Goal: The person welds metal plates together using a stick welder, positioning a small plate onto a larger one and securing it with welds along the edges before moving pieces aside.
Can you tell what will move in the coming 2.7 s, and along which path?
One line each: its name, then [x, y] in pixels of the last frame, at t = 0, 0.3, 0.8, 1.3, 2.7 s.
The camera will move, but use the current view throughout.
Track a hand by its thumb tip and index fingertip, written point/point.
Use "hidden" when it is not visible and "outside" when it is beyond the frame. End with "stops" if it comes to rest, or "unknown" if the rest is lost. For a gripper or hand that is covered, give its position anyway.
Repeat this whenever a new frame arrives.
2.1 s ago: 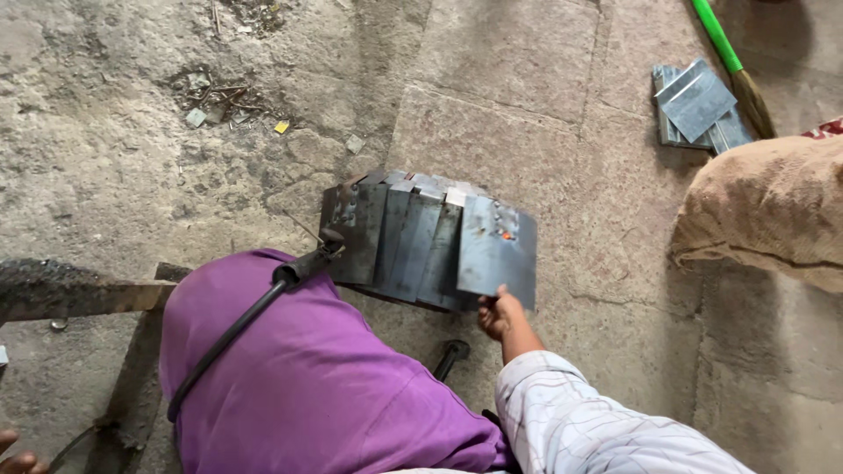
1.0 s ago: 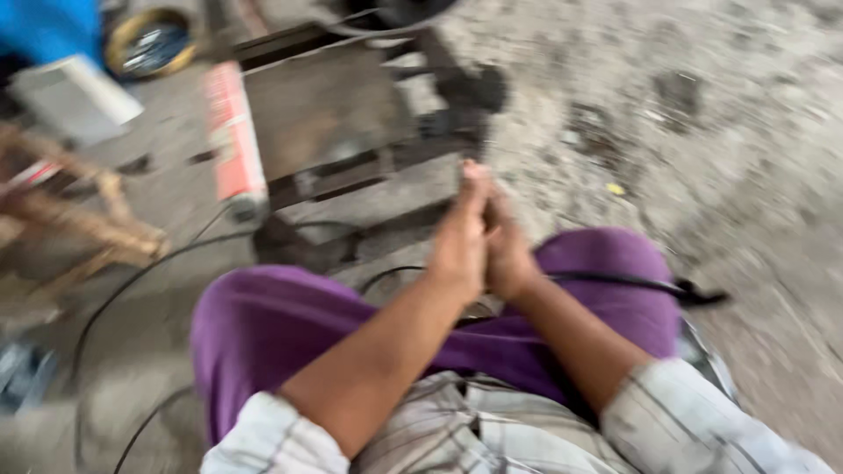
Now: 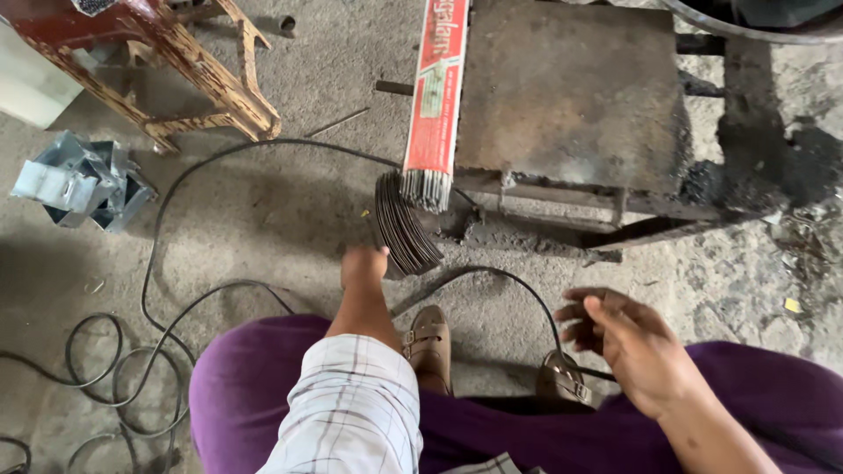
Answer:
large curved steel plate: hidden hidden [368, 225] [303, 26] [617, 137]
left hand: [385, 247]/[366, 252] [392, 256]/[368, 258] [372, 236]/[355, 240] [266, 100]/[266, 114] [606, 165]/[609, 142]
right hand: [596, 299]/[571, 298] [594, 289]/[568, 287] [596, 292]/[574, 290] [582, 303]/[558, 294] [609, 351]/[589, 331]

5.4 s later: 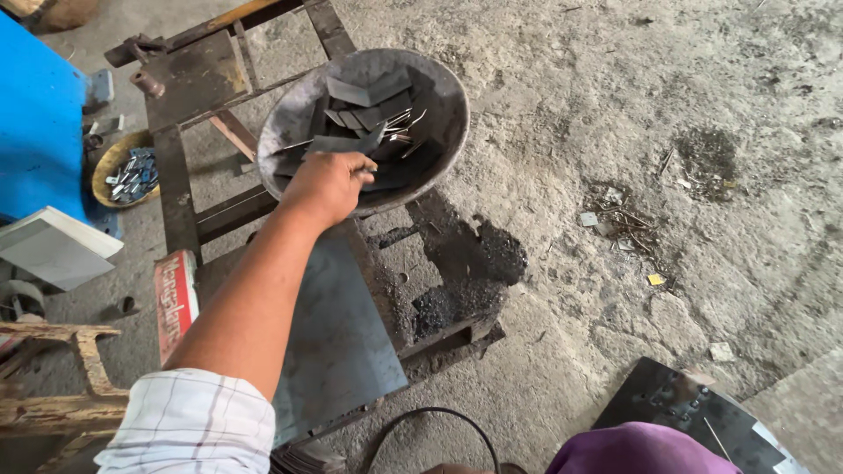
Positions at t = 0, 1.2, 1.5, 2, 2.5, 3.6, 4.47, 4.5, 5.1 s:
small bent steel strip: [356, 142] [346, 340] [336, 349] [337, 345] [340, 346] [333, 354] stops
black welding electrode holder: outside outside outside outside outside [419, 327] [507, 422] [497, 426] [448, 445]
left hand: [372, 183]/[375, 170] [362, 381]/[366, 376] [339, 372]/[342, 359] [340, 368]/[343, 358] [341, 369]/[341, 355] [333, 379]/[336, 364] stops
right hand: [431, 467]/[418, 461] [464, 453]/[454, 431] [595, 464]/[586, 427] outside [776, 409]/[728, 422] [444, 305]/[484, 232] [578, 328]/[535, 319] [569, 338]/[529, 331] [498, 359]/[498, 343]

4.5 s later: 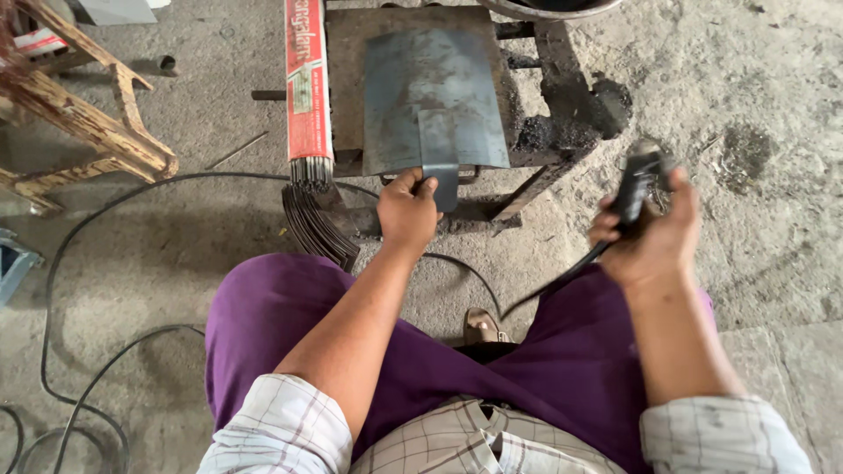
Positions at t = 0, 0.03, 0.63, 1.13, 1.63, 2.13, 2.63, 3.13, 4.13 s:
black welding electrode holder: [635, 192] [623, 197] [593, 191] [589, 191] [582, 186] [546, 180] [581, 176] [550, 179] [567, 171]
right hand: [677, 173]/[620, 183] [667, 179]/[610, 191] [608, 180]/[590, 187] [608, 177]/[590, 186] [591, 181]/[582, 187] [508, 230]/[559, 166] [567, 197]/[583, 170] [511, 230]/[564, 168] [547, 205]/[578, 176]

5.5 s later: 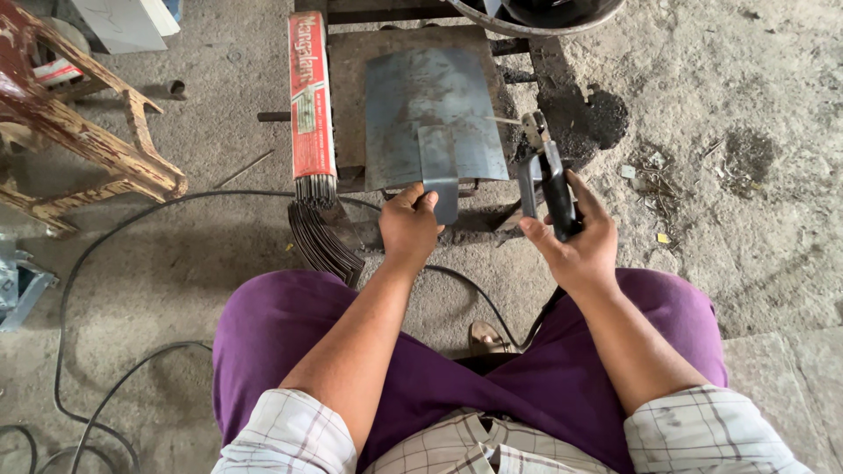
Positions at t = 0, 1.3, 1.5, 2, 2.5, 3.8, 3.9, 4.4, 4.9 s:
black welding electrode holder: [551, 178] [541, 179] [527, 187] [522, 189] [523, 184] [524, 188] [522, 187] [522, 190] [573, 175]
right hand: [525, 225]/[570, 177] [520, 220]/[558, 181] [502, 224]/[536, 178] [503, 219]/[536, 177] [508, 217]/[529, 178] [505, 222]/[529, 185] [504, 222]/[526, 183] [504, 225]/[527, 184] [559, 202]/[566, 179]

